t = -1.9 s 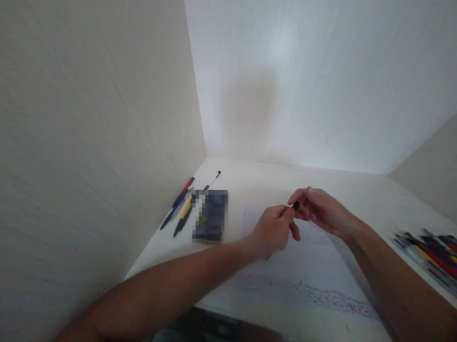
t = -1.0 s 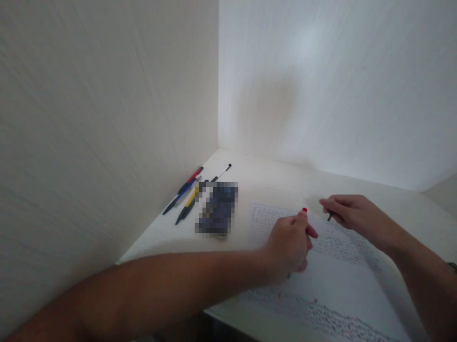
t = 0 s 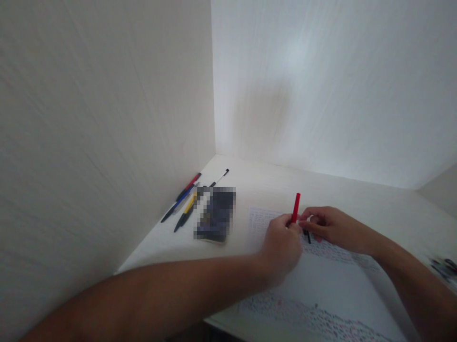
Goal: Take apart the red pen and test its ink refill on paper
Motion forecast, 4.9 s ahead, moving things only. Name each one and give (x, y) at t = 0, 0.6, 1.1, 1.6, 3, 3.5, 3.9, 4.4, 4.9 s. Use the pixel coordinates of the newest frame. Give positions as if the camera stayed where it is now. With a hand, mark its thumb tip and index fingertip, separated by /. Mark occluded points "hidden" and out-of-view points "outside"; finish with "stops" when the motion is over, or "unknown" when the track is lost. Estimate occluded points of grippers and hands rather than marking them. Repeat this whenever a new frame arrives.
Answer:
red pen barrel: (296, 207) (315, 205) (321, 203) (325, 201) (317, 207) (315, 213) (317, 218) (320, 217) (321, 212)
black pen grip section: hidden (304, 219) (308, 215) (309, 215) (292, 207) (298, 211) (294, 212) stops
left hand: (298, 226)/(306, 221) (310, 221)/(312, 224) (311, 216)/(309, 235) (304, 214)/(303, 237) (290, 204)/(293, 216) (297, 209)/(296, 220) (295, 215)/(294, 211) stops
right hand: (298, 226)/(301, 231) (322, 186)/(315, 199) (325, 183)/(321, 196) (321, 186)/(318, 202) (318, 206)/(326, 208) (315, 210)/(317, 219) (312, 211)/(320, 231) (311, 209)/(308, 222) (309, 215)/(311, 214)

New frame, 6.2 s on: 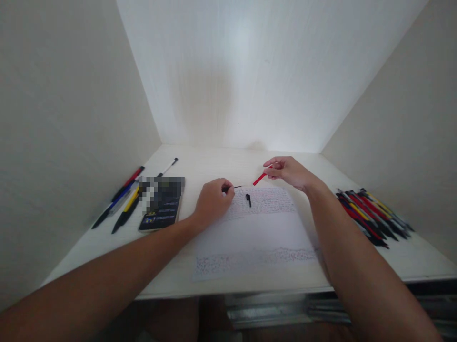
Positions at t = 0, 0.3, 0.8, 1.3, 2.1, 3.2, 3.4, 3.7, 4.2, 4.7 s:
red pen barrel: (262, 177) (268, 189) (266, 196) stops
thin ink refill: (237, 187) (237, 181) (239, 180) (244, 173) (240, 181) (258, 166) (259, 163) (275, 204) (298, 260) (293, 256)
left hand: (231, 188)/(232, 190) (232, 183)/(233, 187) (237, 181)/(239, 182) (229, 183)/(234, 179) (237, 185)/(235, 190) (252, 218)/(241, 220) (258, 239)/(240, 229) (258, 244)/(240, 230) (260, 258)/(241, 230) (265, 260)/(243, 231)
right hand: (265, 174)/(265, 170) (265, 183)/(266, 184) (245, 183)/(240, 181) (252, 164)/(251, 170) (243, 173)/(242, 175) (253, 166)/(255, 171) (252, 162)/(256, 168) (263, 214)/(263, 218) (276, 265)/(274, 272) (273, 265)/(269, 272)

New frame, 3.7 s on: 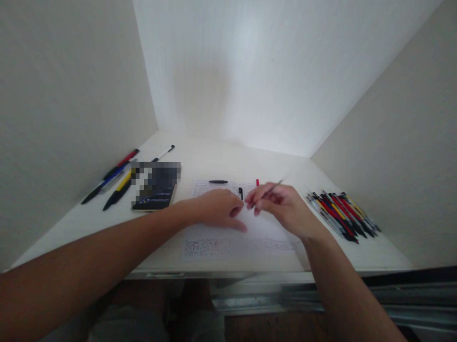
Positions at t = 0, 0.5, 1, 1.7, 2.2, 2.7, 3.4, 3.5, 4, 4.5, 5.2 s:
thin ink refill: (266, 193) (281, 245) (277, 242) (276, 243) (304, 219) (270, 197) (256, 196) stops
left hand: (247, 231)/(231, 218) (247, 243)/(232, 218) (251, 245)/(234, 219) (251, 244)/(234, 219) (234, 172)/(224, 184) (236, 197)/(226, 200) (238, 201)/(223, 198) stops
right hand: (255, 201)/(254, 205) (261, 248)/(259, 254) (258, 249)/(255, 255) (259, 251)/(256, 256) (291, 220)/(291, 221) (251, 205)/(251, 205) (238, 203)/(241, 206) stops

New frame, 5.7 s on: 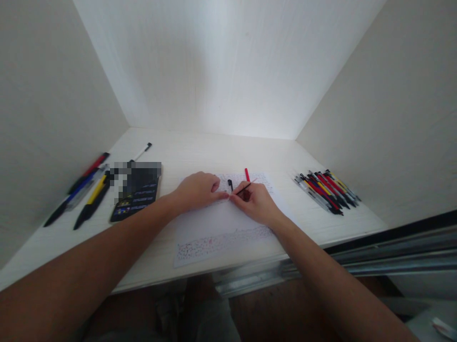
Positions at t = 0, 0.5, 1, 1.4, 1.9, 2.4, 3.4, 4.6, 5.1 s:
black pen grip section: (203, 177) (203, 177) (203, 177) (203, 177) (203, 177) hidden hidden (210, 175) (220, 167)
thin ink refill: (244, 187) (244, 188) (255, 178) (248, 149) (237, 138) (235, 142) (230, 153) (234, 150) (234, 149)
small metal pen spring: (221, 192) (221, 192) (221, 192) (224, 184) (228, 172) (219, 163) hidden hidden hidden
left hand: (227, 195)/(211, 194) (227, 195)/(210, 195) (222, 192)/(215, 191) (221, 189)/(218, 190) (228, 172)/(227, 177) (218, 166)/(220, 168) (220, 167)/(219, 168) (204, 174)/(209, 175) (216, 170)/(218, 169)
right hand: (230, 196)/(232, 199) (231, 196)/(233, 199) (238, 183)/(241, 183) (236, 148)/(235, 154) (231, 143)/(231, 152) (229, 145)/(229, 151) (220, 161)/(219, 164) (225, 157)/(235, 137) (225, 155)/(234, 134)

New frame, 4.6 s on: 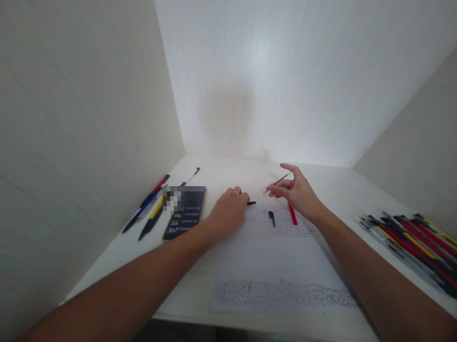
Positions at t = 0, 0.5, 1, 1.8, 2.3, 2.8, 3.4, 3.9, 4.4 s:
black pen grip section: (249, 203) (261, 196) (257, 193) (259, 194) (259, 194) (262, 193) (263, 193) (261, 197) (261, 197)
thin ink refill: (278, 181) (278, 179) (281, 177) (281, 177) (276, 180) (273, 183) stops
left hand: (244, 202)/(249, 203) (257, 199)/(259, 199) (253, 198)/(254, 196) (254, 198)/(255, 196) (255, 198)/(257, 197) (258, 200)/(260, 198) (261, 200)/(260, 198) (260, 204)/(261, 200) (260, 204)/(261, 201)
right hand: (268, 187)/(279, 166) (269, 186)/(278, 163) (272, 184)/(283, 161) (271, 184)/(282, 161) (267, 187)/(277, 164) (268, 185)/(266, 172) (270, 185)/(271, 168) (266, 189)/(265, 173) (265, 188)/(265, 173)

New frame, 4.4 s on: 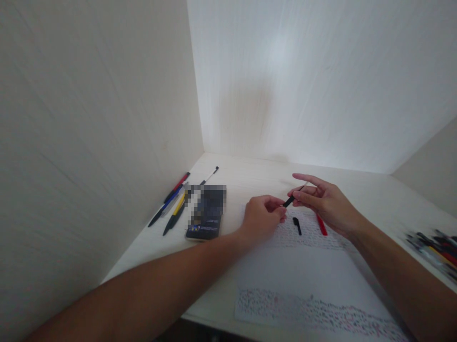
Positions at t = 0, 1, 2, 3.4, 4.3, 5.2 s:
black pen grip section: (288, 202) (271, 206) hidden hidden hidden hidden
thin ink refill: (299, 191) (280, 200) (271, 203) hidden hidden hidden
left hand: (285, 209)/(286, 206) (279, 203)/(280, 205) (270, 207)/(268, 206) (276, 206)/(284, 206) (278, 196)/(281, 194) (278, 197)/(281, 196)
right hand: (293, 193)/(291, 176) (285, 200)/(275, 191) (287, 215)/(280, 218) (291, 204)/(290, 204) (286, 202)/(290, 197) (286, 199)/(291, 196)

